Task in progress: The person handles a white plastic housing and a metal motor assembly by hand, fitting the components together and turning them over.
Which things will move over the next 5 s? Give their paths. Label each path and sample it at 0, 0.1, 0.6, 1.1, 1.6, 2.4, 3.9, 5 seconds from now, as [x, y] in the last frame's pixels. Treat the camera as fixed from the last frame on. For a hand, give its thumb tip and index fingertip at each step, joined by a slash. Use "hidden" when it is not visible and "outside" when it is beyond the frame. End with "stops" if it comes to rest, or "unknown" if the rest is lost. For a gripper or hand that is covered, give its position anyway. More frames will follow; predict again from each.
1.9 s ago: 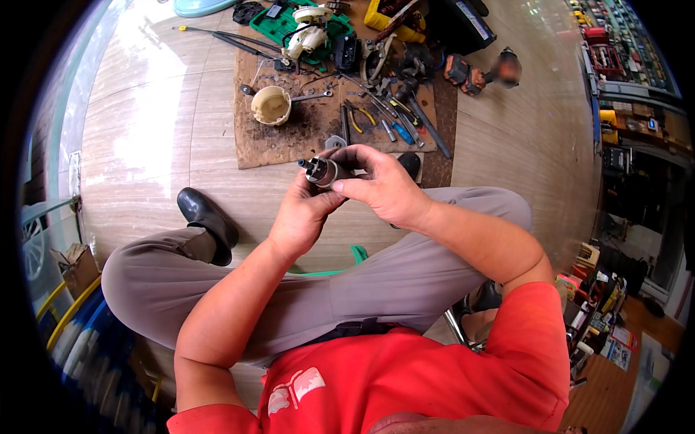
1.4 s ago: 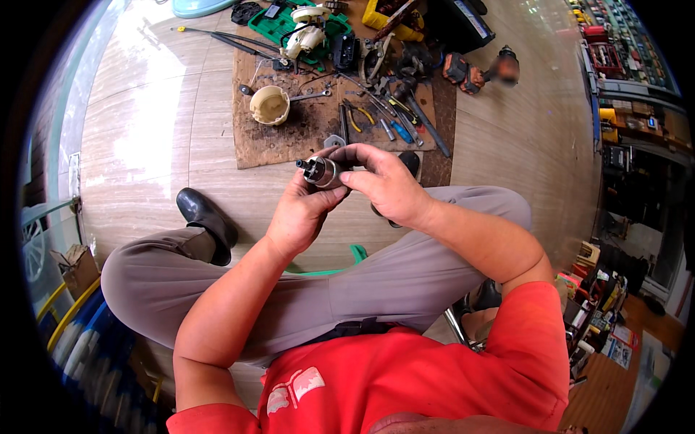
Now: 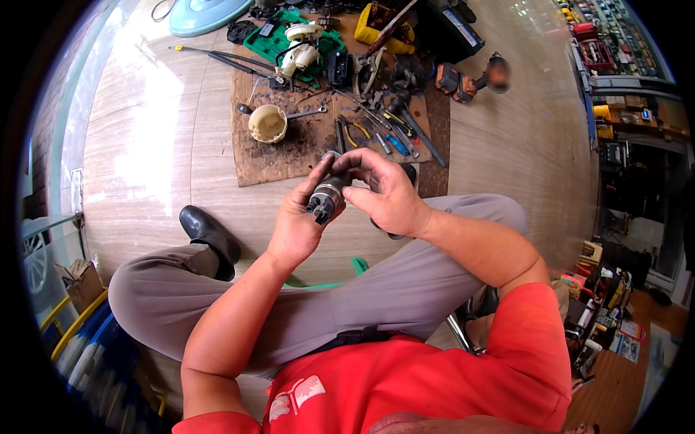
cylindrical metal pump motor with black end cap: [327, 196] [327, 197] [331, 188] [329, 184] [330, 182] [332, 169] [321, 182] [322, 183]
left hand: [341, 199]/[332, 157] [340, 200]/[332, 156] [336, 199]/[324, 158] [330, 200]/[316, 162] [328, 200]/[311, 171] [330, 195]/[313, 169] stops
right hand: [347, 192]/[337, 167] [346, 192]/[338, 166] [348, 191]/[330, 170] [346, 197]/[328, 168] [337, 200]/[331, 166] [350, 175]/[345, 150] unknown

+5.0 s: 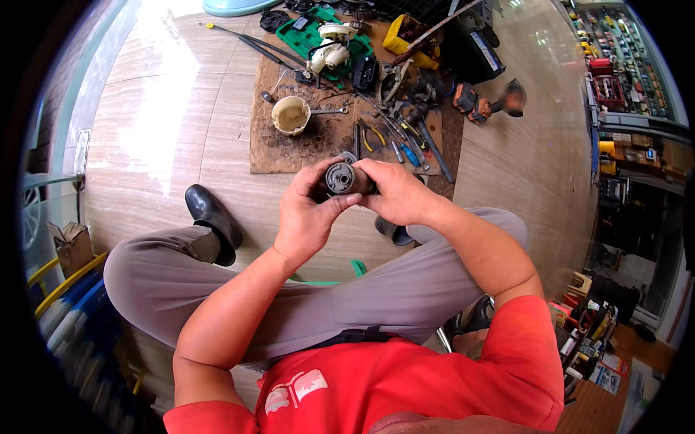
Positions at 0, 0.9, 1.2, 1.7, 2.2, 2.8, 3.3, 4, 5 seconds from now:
left hand: [354, 198]/[340, 161] [345, 185]/[338, 166] [348, 191]/[336, 170] [356, 197]/[336, 170] [357, 197]/[338, 169] [356, 197]/[342, 164] [356, 200]/[344, 163] [315, 165]/[321, 164] [308, 164]/[337, 176]
right hand: [356, 200]/[355, 178] [347, 219]/[351, 198] [344, 223]/[355, 210] [344, 220]/[349, 202] [349, 219]/[341, 199] [352, 203]/[358, 183] [354, 197]/[359, 173] [357, 192]/[360, 158] [359, 201]/[361, 164]

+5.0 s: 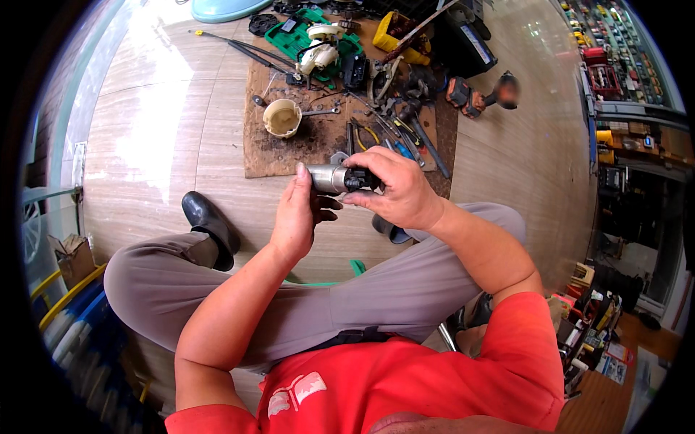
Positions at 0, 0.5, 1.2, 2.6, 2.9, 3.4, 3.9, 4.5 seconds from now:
cylindrical metal pump motor with black end cap: [339, 179] [338, 187] [338, 192] [337, 199] [337, 199] [340, 195] [341, 185] [340, 185]
left hand: [299, 166]/[329, 177] [308, 173]/[333, 191] [310, 177]/[336, 198] [317, 181]/[340, 195] [317, 181]/[341, 194] [315, 179]/[342, 200] [316, 180]/[342, 208] [315, 181]/[341, 209]
right hand: [351, 201]/[350, 164] [346, 210]/[346, 173] [348, 212]/[342, 175] [348, 220]/[338, 185] [348, 223]/[337, 186] [349, 213]/[341, 179] [354, 172]/[344, 159] [349, 200]/[343, 164]

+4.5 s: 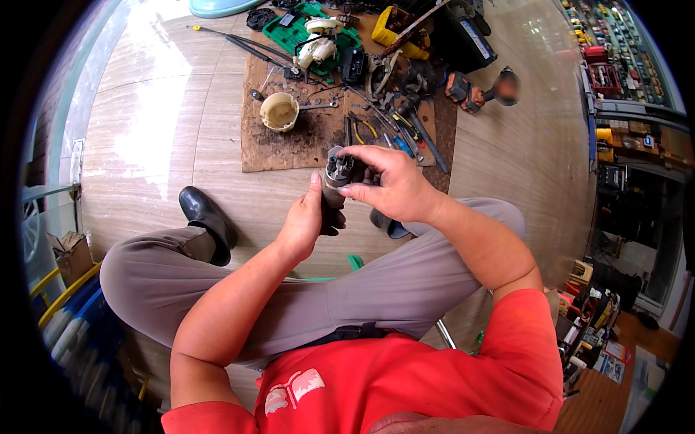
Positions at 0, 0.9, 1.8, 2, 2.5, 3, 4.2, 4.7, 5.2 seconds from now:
cylindrical metal pump motor with black end cap: [338, 178] [334, 195] [334, 198] [334, 198] [334, 199] [328, 196] [326, 185] stops
left hand: [312, 174]/[338, 203] [315, 176]/[335, 187] [316, 177]/[334, 188] [317, 177]/[335, 188] [317, 178]/[334, 187] [306, 178]/[324, 189] [300, 177]/[321, 194] unknown
right hand: [346, 192]/[340, 157] [348, 215]/[332, 182] [348, 217]/[332, 186] [348, 218]/[332, 187] [348, 217]/[332, 186] [344, 215]/[328, 183] [334, 199]/[323, 170] [346, 188]/[328, 176] [341, 194]/[325, 168]

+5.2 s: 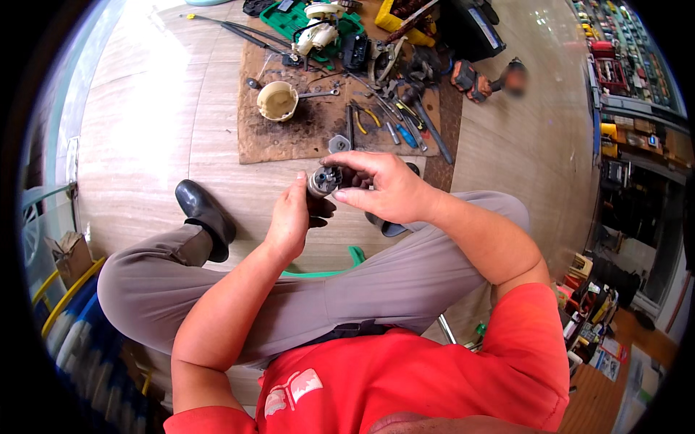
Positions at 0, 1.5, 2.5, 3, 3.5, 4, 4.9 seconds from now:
cylindrical metal pump motor with black end cap: [325, 181] [326, 179] [326, 185] [329, 184] [328, 181] [336, 163] [330, 185]
left hand: [299, 173]/[324, 190] [335, 191]/[338, 182] [344, 200]/[331, 184] [337, 199]/[320, 177] [333, 196]/[313, 171] [338, 193]/[312, 161] [342, 197]/[334, 181]
right hand: [342, 194]/[324, 165] [338, 163]/[332, 158] [338, 198]/[328, 169] [340, 199]/[332, 168] [344, 194]/[338, 165] [349, 156]/[353, 140] [344, 195]/[333, 165]

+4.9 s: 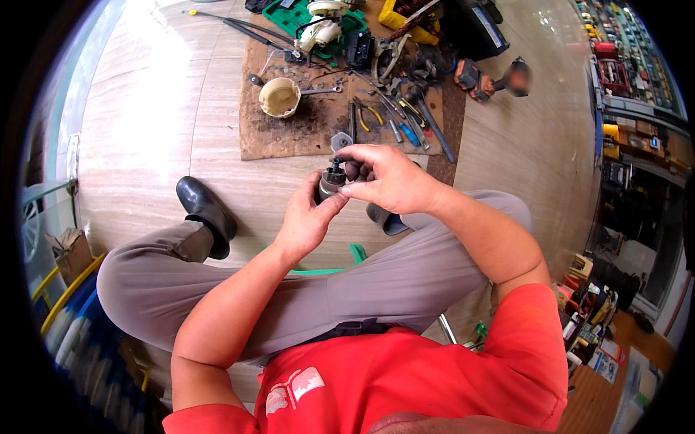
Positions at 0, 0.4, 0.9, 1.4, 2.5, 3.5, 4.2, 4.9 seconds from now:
cylindrical metal pump motor with black end cap: [332, 182] [332, 186] [332, 193] [328, 199] [332, 192] [331, 196] stops
left hand: [344, 194]/[337, 179] [348, 198]/[340, 180] [350, 205]/[340, 179] stops
right hand: [346, 193]/[336, 161] [347, 197]/[334, 163] [348, 207]/[331, 179] [345, 213]/[326, 190] [344, 208]/[332, 179] [343, 213]/[332, 186] stops

